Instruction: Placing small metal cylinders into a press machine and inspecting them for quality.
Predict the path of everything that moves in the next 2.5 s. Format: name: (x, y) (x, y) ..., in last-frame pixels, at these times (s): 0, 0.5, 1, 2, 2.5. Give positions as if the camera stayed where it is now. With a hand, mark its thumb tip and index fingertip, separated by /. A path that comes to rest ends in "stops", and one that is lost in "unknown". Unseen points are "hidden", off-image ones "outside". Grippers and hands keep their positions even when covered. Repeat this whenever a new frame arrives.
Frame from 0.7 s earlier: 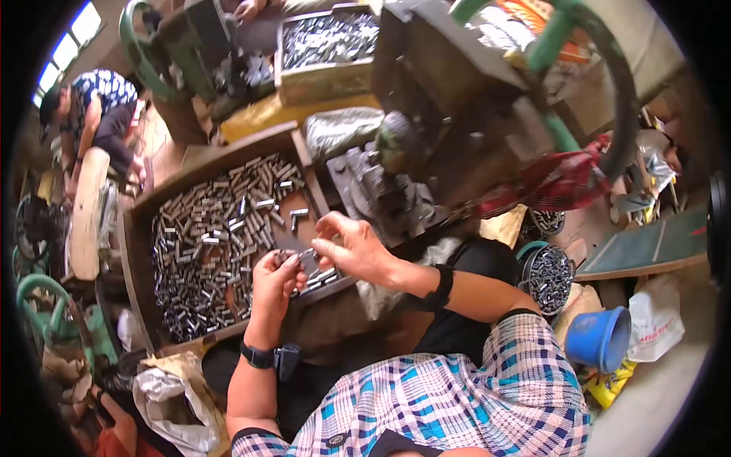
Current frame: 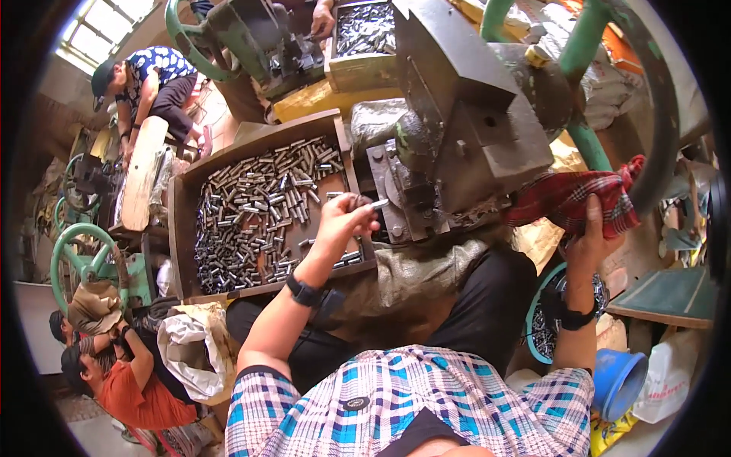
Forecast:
small metal cylinders: (372, 206) (387, 180) (395, 184) stops
green press handwheel with red plaid cloth: (594, 103) (598, 96) (607, 103) (628, 121) (632, 116)
left hand: (370, 206)/(369, 207) (383, 179)/(384, 180) (397, 183)/(399, 181) (389, 191)/(394, 179) (399, 186)/(399, 182)
right hand: (592, 198)/(615, 180) (648, 152)/(654, 128) unknown

